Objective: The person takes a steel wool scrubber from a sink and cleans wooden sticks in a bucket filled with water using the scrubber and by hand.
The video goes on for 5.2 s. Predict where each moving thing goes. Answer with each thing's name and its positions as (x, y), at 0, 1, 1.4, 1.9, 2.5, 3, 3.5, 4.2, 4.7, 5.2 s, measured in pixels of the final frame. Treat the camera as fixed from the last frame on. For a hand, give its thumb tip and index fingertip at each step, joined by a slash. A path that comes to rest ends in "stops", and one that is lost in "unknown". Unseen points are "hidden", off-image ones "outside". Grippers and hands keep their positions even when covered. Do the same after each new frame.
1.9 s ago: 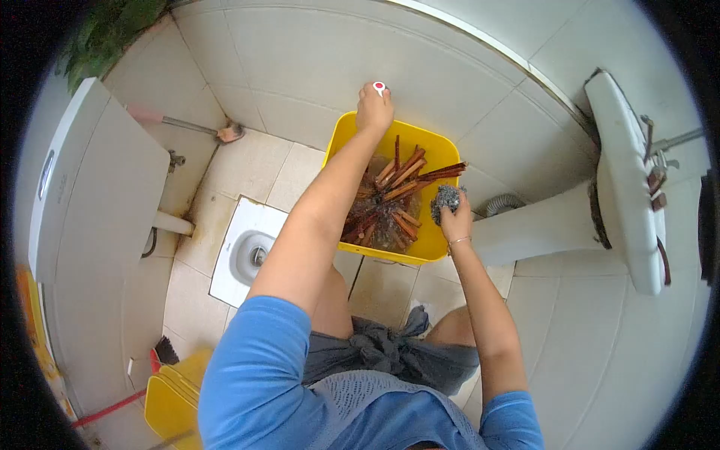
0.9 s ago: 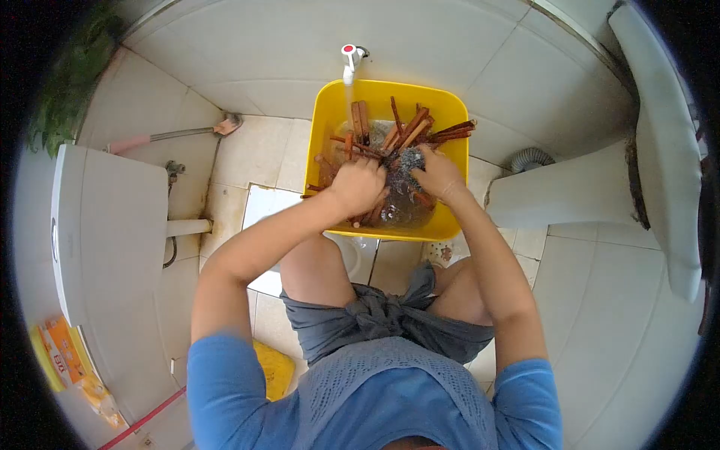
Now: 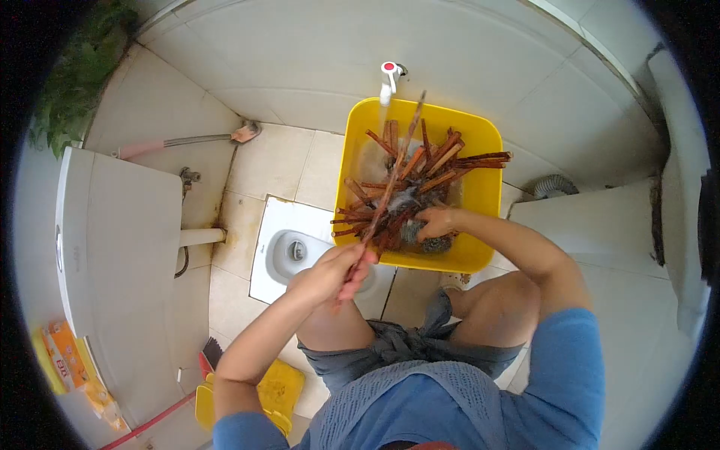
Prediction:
steel wool scrubber: (428, 234) (451, 156) (442, 190) (429, 230) (454, 140) (468, 121) (422, 239) (431, 182) (451, 155) (473, 161)
long brown wooden stick: (391, 186) (417, 242) (334, 217) (408, 190) (406, 240) (377, 241) (395, 208) (410, 232) (390, 253) hidden
left hand: (363, 250)/(372, 262) (388, 293)/(380, 301) (326, 291)/(340, 289) (377, 276)/(390, 285) (372, 306)/(367, 309) (334, 324)/(330, 321) (359, 273)/(373, 273) (385, 268)/(382, 276) (337, 321)/(336, 324) unknown
right hand: (422, 237)/(417, 219) (451, 153)/(461, 159) (422, 253)/(418, 233) (425, 245)/(425, 229) (448, 139)/(445, 141) (459, 112)/(454, 123) (420, 250)/(425, 231) (427, 176)/(436, 186) (446, 151)/(462, 159) (461, 160)/(478, 155)

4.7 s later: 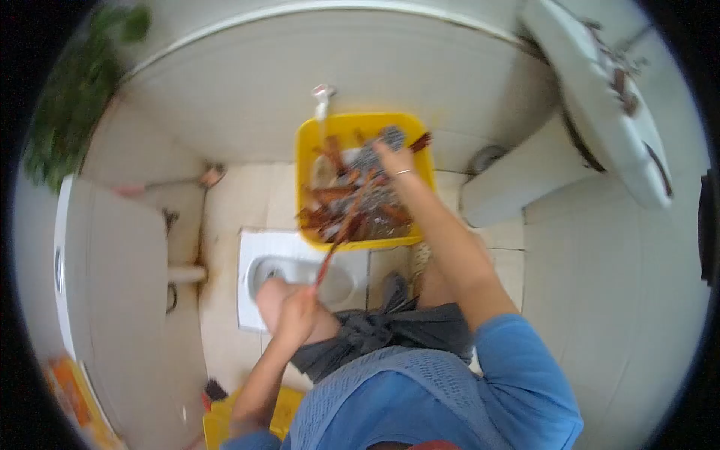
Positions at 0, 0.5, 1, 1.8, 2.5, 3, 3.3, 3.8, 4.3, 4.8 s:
steel wool scrubber: (381, 146) (397, 144) (398, 160) (349, 205) (383, 159) (399, 136) (365, 231) (382, 201) (356, 160) (376, 132)
long brown wooden stick: hidden hidden hidden (302, 195) (359, 220) (346, 238) (328, 205) (350, 172) (352, 213) (311, 253)
left hand: (313, 291)/(314, 300) (603, 33)/(580, 5) (349, 176)/(345, 162) (298, 259)/(303, 253) (355, 251)/(353, 259) (323, 308)/(324, 314) (314, 283)/(325, 294) (353, 233)/(354, 242) (346, 279)/(346, 289) (314, 310)/(321, 332)
right hand: (375, 143)/(393, 149) (385, 142)/(403, 140) (390, 169)/(401, 154) (362, 208)/(358, 198) (367, 160)/(381, 166) (394, 130)/(403, 138) (381, 246)/(379, 232) (377, 210)/(374, 204) (356, 153)/(356, 161) (369, 124)/(369, 136)

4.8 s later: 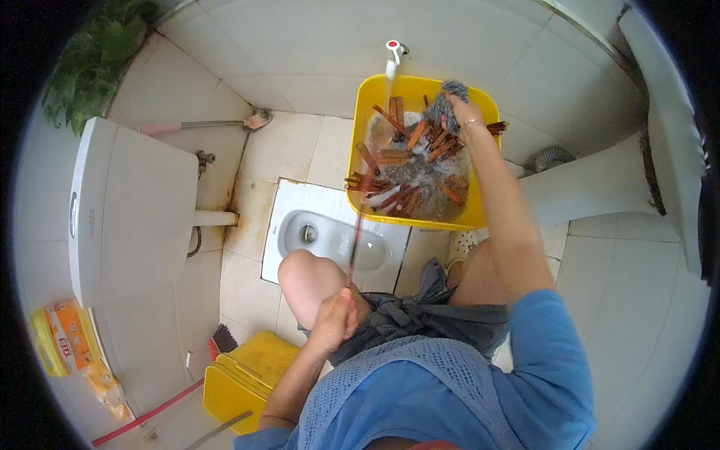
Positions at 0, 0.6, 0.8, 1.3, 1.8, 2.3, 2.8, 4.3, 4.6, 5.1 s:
steel wool scrubber: (449, 103) (439, 198) (435, 179) (465, 123) (460, 129) (454, 151) (426, 176) (418, 155) (478, 108) (460, 133)
long brown wooden stick: (359, 225) (395, 178) (439, 140) (417, 196) hidden hidden hidden hidden hidden hidden
long brown wooden stick: hidden hidden hidden hidden hidden hidden hidden (409, 181) (377, 228) (406, 164)
left hand: (351, 288)/(353, 313) (369, 245)/(371, 270) (413, 208)/(415, 235) (357, 276)/(357, 291) unknown
right hand: (442, 94)/(439, 106) (431, 204)/(436, 190) (434, 174)/(427, 173) (470, 114)/(466, 117) (453, 127)/(458, 125) (451, 159)/(459, 144) (427, 185)/(433, 166) (414, 147)/(416, 144) (473, 99)/(470, 108) (422, 216)/(414, 203)

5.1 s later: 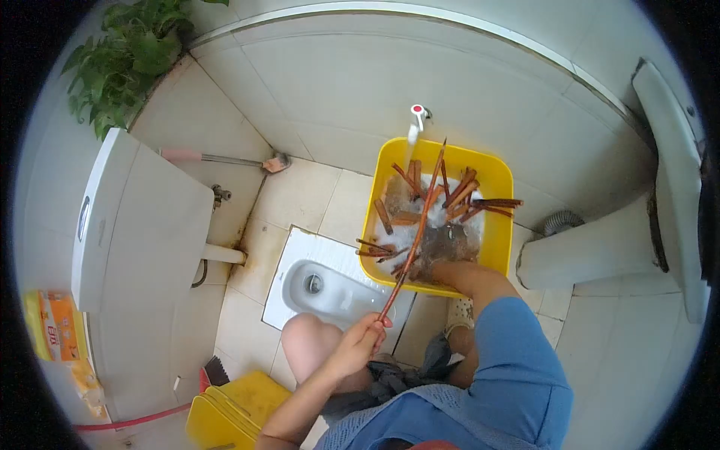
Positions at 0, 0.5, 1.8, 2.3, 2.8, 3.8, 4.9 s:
steel wool scrubber: (476, 204) (449, 240) (464, 212) (466, 242) (471, 266) (464, 252) (454, 254)
long brown wooden stick: (420, 231) (449, 197) hidden (676, 100) stops
left hand: (381, 319)/(390, 322) (421, 281)/(421, 288) unknown
right hand: (430, 280)/(423, 266) (444, 244)/(441, 240) (458, 224)/(472, 206) (464, 253)/(472, 231) (473, 281)/(477, 254) (464, 261)/(474, 243) (450, 255)/(448, 252)

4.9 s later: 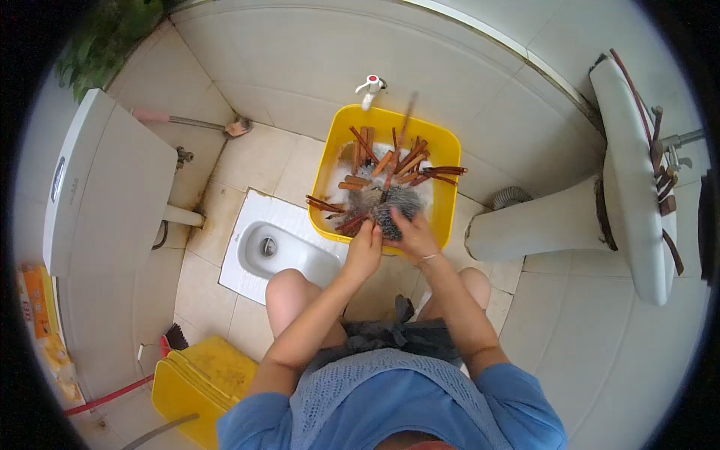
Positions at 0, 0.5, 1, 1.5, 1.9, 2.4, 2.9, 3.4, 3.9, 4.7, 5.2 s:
steel wool scrubber: (397, 210) (395, 187) (387, 191) (387, 211) (397, 174) (430, 157) (405, 211) (403, 223) (388, 219) (393, 191) (420, 158)
long brown wooden stick: (394, 163) (383, 206) (336, 215) (374, 180) (393, 200) (369, 232) hidden hidden hidden hidden hidden
long brown wooden stick: hidden hidden hidden hidden hidden hidden hidden hidden (314, 196) (414, 166) (376, 229)
left hand: (378, 226)/(377, 233) (369, 243)/(361, 248) (314, 294)/(313, 295) (352, 249)/(352, 252) (368, 255)/(362, 259) (322, 302)/(318, 301) (686, 135)/(682, 113) (327, 208)/(324, 203) (280, 191)/(280, 184) (376, 242)/(372, 248) (340, 293)/(339, 297)
right hand: (393, 210)/(392, 209) (384, 188)/(386, 184) (390, 198)/(396, 178) (381, 212)/(387, 200) (399, 166)/(404, 167) (423, 148)/(421, 155) (393, 224)/(403, 203) (408, 235)/(411, 211) (395, 228)/(390, 209) (392, 189)/(393, 184) (422, 149)/(427, 148)

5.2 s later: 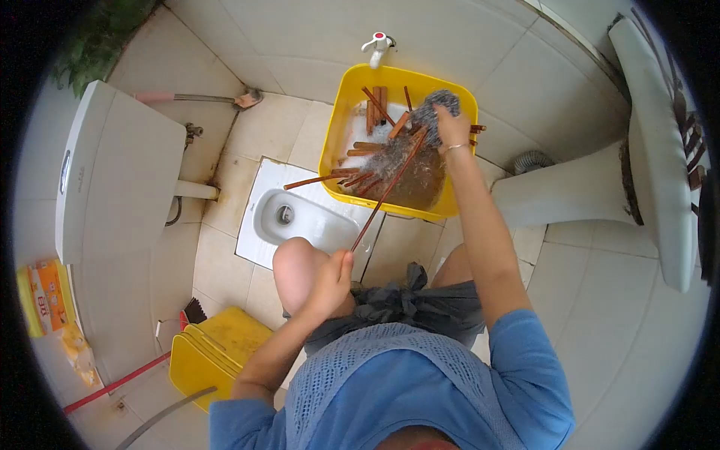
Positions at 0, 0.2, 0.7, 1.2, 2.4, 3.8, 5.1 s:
steel wool scrubber: (434, 115) (413, 147) (404, 168) (466, 105) (395, 185) (387, 153) (410, 170)
long brown wooden stick: (388, 189) (361, 179) (387, 143) hidden hidden hidden hidden
long brown wooden stick: (317, 180) (317, 180) (317, 180) (317, 180) (298, 197) (377, 185) (441, 121)
left hand: (351, 257)/(350, 261) (322, 265)/(324, 269) (364, 206)/(362, 211) (323, 285)/(319, 275) (250, 233)/(240, 245) (364, 215)/(360, 229) (396, 208)/(385, 212)
right hand: (436, 105)/(442, 105) (414, 151)/(423, 140) (400, 163)/(395, 161) (465, 96)/(460, 97) (404, 191)/(400, 182) (383, 146)/(382, 144) (405, 173)/(405, 163)

